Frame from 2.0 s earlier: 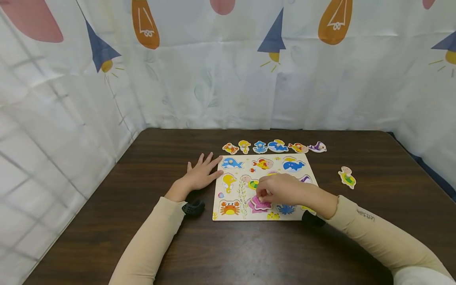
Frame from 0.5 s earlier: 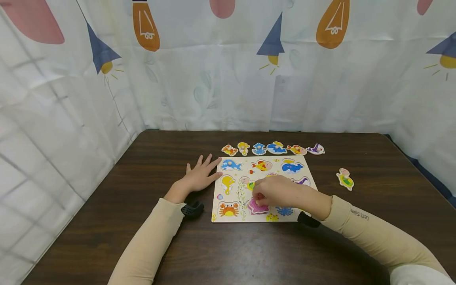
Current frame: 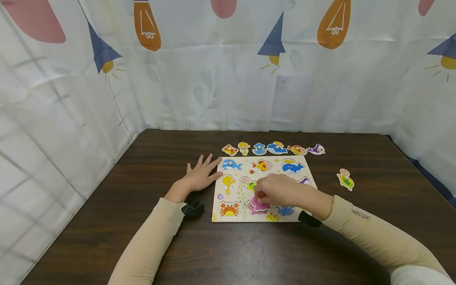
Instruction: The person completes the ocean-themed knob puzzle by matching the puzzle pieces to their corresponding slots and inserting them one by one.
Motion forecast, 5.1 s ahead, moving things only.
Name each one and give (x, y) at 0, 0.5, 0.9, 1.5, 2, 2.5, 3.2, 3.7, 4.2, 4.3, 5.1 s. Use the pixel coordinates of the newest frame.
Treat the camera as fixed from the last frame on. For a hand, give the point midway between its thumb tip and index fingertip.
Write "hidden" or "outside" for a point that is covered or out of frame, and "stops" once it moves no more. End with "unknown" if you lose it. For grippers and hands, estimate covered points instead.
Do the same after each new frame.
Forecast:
right hand: (251, 205) (252, 205) (251, 208) (250, 206) (248, 208) (248, 208) (248, 209) (253, 203) (276, 182) (284, 177) (331, 165)

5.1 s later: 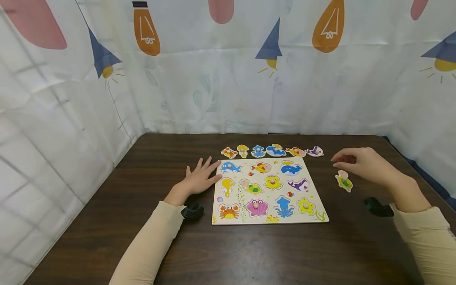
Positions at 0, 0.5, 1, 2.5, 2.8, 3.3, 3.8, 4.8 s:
green turtle puzzle piece: (344, 181) (344, 181) (344, 181) (326, 162) (310, 158) (288, 160) (267, 173) (253, 185)
right hand: (329, 167) (340, 177) (341, 181) (323, 162) (306, 159) (284, 162) (261, 175) (245, 186)

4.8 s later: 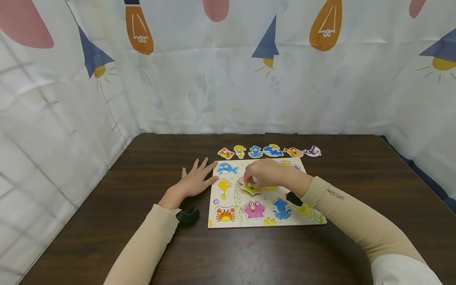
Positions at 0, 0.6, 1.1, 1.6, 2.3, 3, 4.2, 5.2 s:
right hand: (242, 188) (242, 191) (240, 191) (251, 180) (287, 145) (304, 145) (311, 153) (316, 151)

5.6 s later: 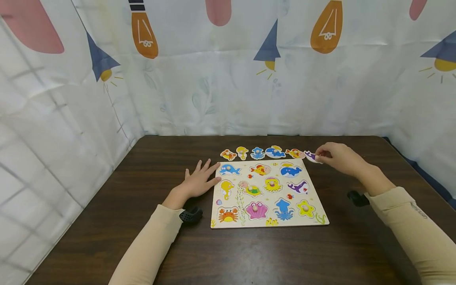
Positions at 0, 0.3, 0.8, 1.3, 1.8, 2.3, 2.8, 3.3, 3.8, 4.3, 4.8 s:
purple whale puzzle piece: (313, 157) (309, 163) (298, 177) (297, 185) stops
right hand: (312, 159) (307, 167) (297, 182) (295, 189) (295, 192) (293, 193) (294, 193) (294, 194) (295, 191) (294, 166) (295, 156)

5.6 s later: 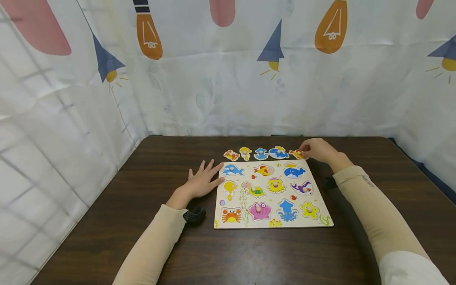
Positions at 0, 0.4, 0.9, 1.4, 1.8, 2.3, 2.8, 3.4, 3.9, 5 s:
yellow and pink fish puzzle piece: (298, 154) (298, 154) (298, 154) (297, 150) (291, 151) (276, 157) (265, 167) (263, 169) stops
right hand: (296, 154) (294, 153) (294, 152) (293, 150) (283, 151) (269, 158) (259, 168) (257, 171) stops

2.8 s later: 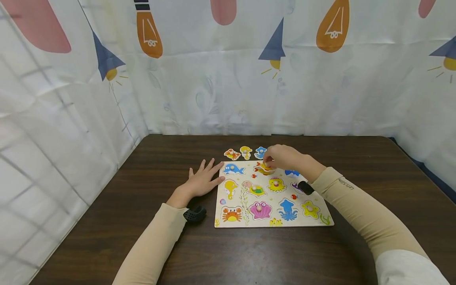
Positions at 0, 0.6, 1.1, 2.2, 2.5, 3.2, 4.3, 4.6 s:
right hand: (260, 167) (257, 171) (256, 172) (256, 171) (257, 168) (268, 147) (273, 152) (274, 149)

